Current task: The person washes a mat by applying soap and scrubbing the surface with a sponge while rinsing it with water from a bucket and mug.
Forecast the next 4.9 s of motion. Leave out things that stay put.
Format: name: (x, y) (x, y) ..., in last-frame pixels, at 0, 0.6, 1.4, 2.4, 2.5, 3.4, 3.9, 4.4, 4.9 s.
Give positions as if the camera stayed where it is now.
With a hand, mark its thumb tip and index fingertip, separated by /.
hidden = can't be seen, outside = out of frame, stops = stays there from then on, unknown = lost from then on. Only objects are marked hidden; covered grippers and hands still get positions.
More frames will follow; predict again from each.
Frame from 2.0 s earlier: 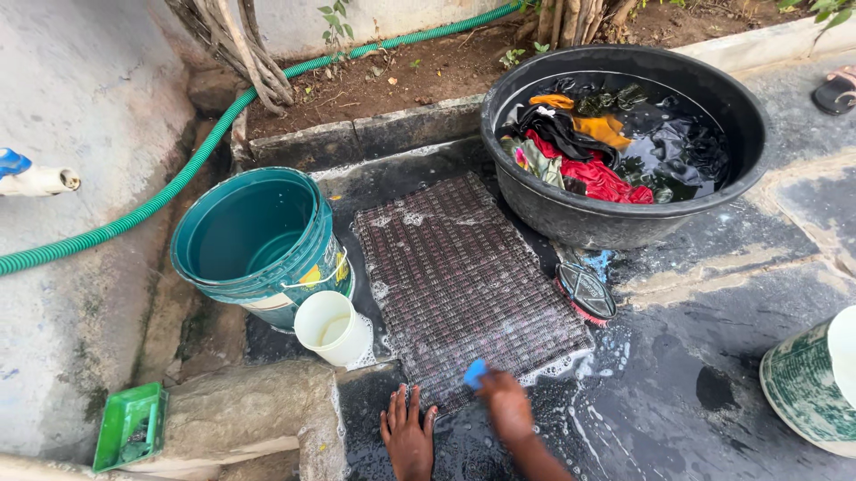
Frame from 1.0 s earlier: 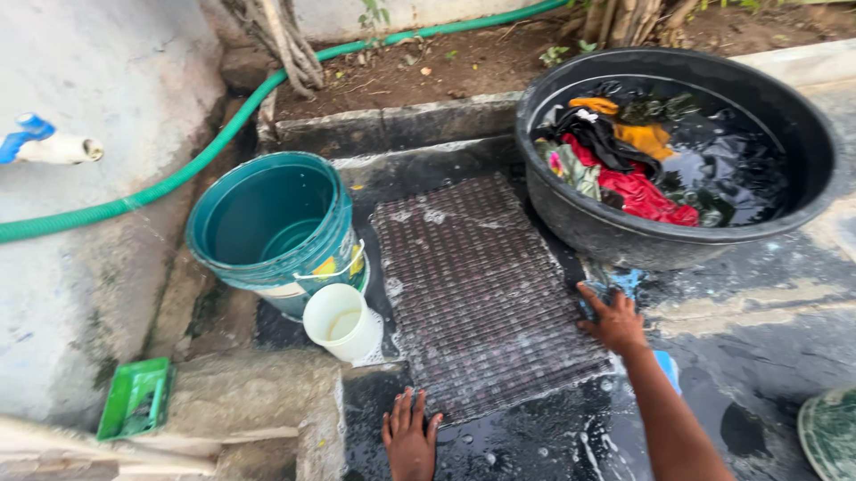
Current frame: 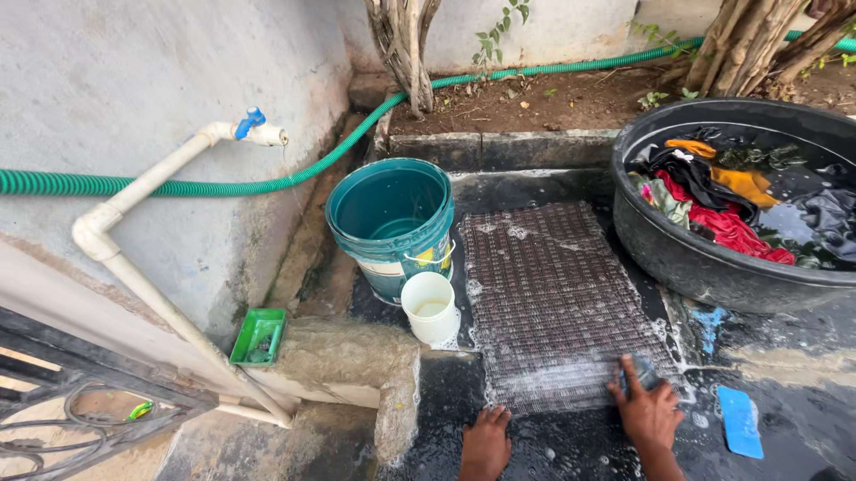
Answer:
dark scrub brush with pink edge: (638, 375) (593, 382) (609, 393) (607, 365) (545, 371) (504, 378) (485, 345) (505, 393) (482, 338)
left hand: (508, 442)/(506, 412) (496, 430)/(504, 412) (500, 432)/(501, 418) (502, 451)/(505, 416) (501, 448)/(504, 412) (505, 456)/(504, 414) (510, 449)/(510, 426) (513, 442)/(508, 425) (523, 431)/(514, 414)
right hand: (607, 383)/(626, 349) (577, 401)/(582, 366) (604, 425)/(593, 388) (581, 380)/(601, 351) (528, 390)/(552, 360) (494, 403)/(501, 359) (479, 367)/(476, 334) (493, 422)/(491, 379) (471, 365)/(473, 330)

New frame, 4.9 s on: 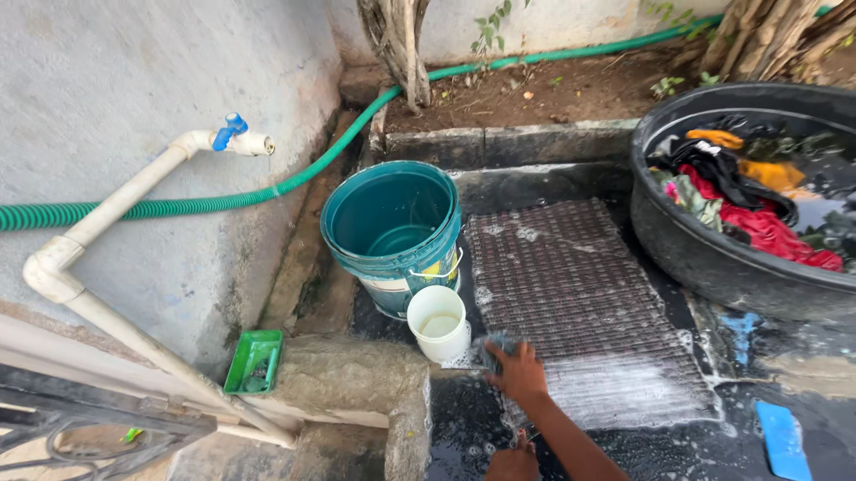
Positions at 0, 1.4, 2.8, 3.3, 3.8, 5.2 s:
dark scrub brush with pink edge: (499, 351) (531, 369) (500, 316) (483, 296) (503, 360) (531, 362)
left hand: (545, 449)/(534, 429) (537, 452)/(541, 434) (543, 427)/(542, 400) (545, 426)/(544, 405) (545, 434)/(542, 413) (525, 410)/(508, 381)
right hand: (487, 380)/(488, 342) (539, 399)/(520, 371) (520, 339)/(482, 320) (494, 310)/(470, 294) (513, 377)/(477, 359) (544, 382)/(519, 348)

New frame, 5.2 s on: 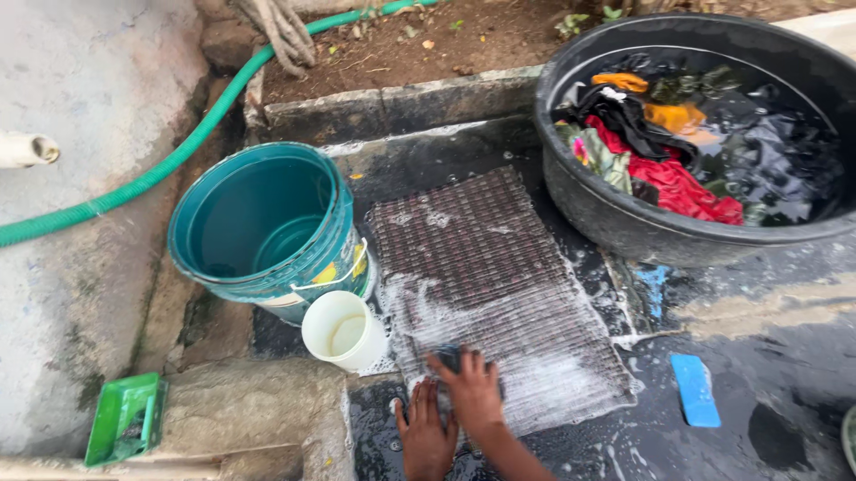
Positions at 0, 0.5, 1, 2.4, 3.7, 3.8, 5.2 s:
brown woven mat: (492, 301) (495, 308) (483, 300) (489, 293) (483, 294) (491, 292) (471, 326)
dark scrub brush with pink edge: (452, 361) (538, 331) (549, 273) (449, 230) (521, 290) (523, 252) (544, 279)
left hand: (451, 414)/(431, 384) (452, 410)/(433, 380) (443, 388)/(428, 374) (513, 359)/(500, 337) (530, 362)/(501, 331) (536, 369)/(506, 334) (522, 413)/(486, 405)
right hand: (468, 380)/(438, 348) (534, 328)/(554, 322) (553, 290)/(533, 256) (460, 248)/(437, 222) (528, 301)/(502, 286) (533, 274)/(515, 244) (547, 292)/(554, 262)

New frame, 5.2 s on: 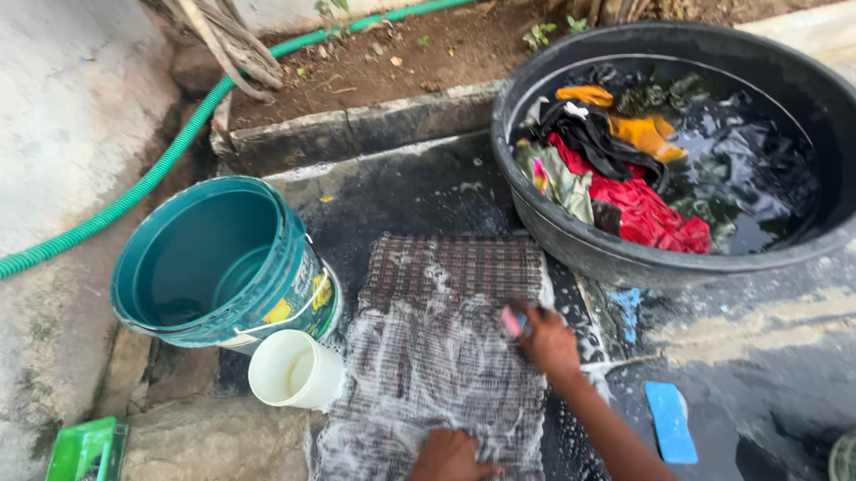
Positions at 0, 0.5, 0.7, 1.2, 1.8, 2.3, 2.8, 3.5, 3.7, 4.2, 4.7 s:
brown woven mat: (444, 374) (450, 375) (448, 368) (442, 371) (441, 366) (443, 364) (446, 366) (446, 361) (465, 380) (483, 384) (483, 382)
dark scrub brush with pink edge: (518, 322) (515, 362) (500, 314) (504, 371) (485, 321) (484, 262) (455, 329) (473, 273) (507, 303) (435, 356) (427, 337)
left hand: (496, 471)/(460, 460) (517, 416)/(490, 383) (515, 409)/(488, 378) (513, 413)/(487, 385) (514, 404)/(489, 372) (513, 406)/(490, 376) (522, 413)/(498, 382) (458, 376)/(442, 345) (483, 418)/(461, 379) (466, 414)/(440, 397) (460, 410)/(442, 392)
right hand: (521, 336)/(526, 304) (518, 384)/(490, 353) (512, 334)/(483, 308) (509, 392)/(477, 364) (505, 334)/(468, 317) (493, 275)/(469, 249) (466, 344)/(430, 318) (484, 295)/(464, 260) (518, 329)/(500, 290) (469, 364)/(418, 348) (447, 346)/(411, 324)

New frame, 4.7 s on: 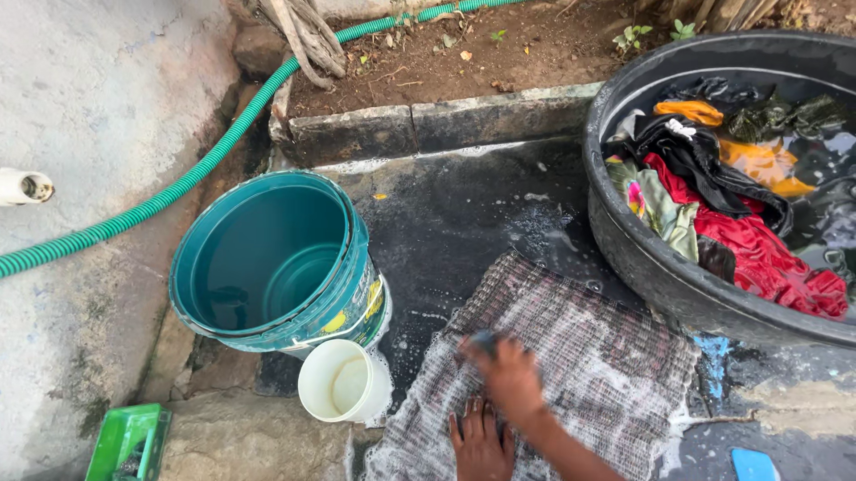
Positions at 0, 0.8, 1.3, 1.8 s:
dark scrub brush with pink edge: (483, 349) (453, 368) (492, 260) (478, 285)
right hand: (503, 361)/(466, 332) (486, 372)/(437, 352) (510, 293)/(486, 270) (509, 296)/(466, 283)

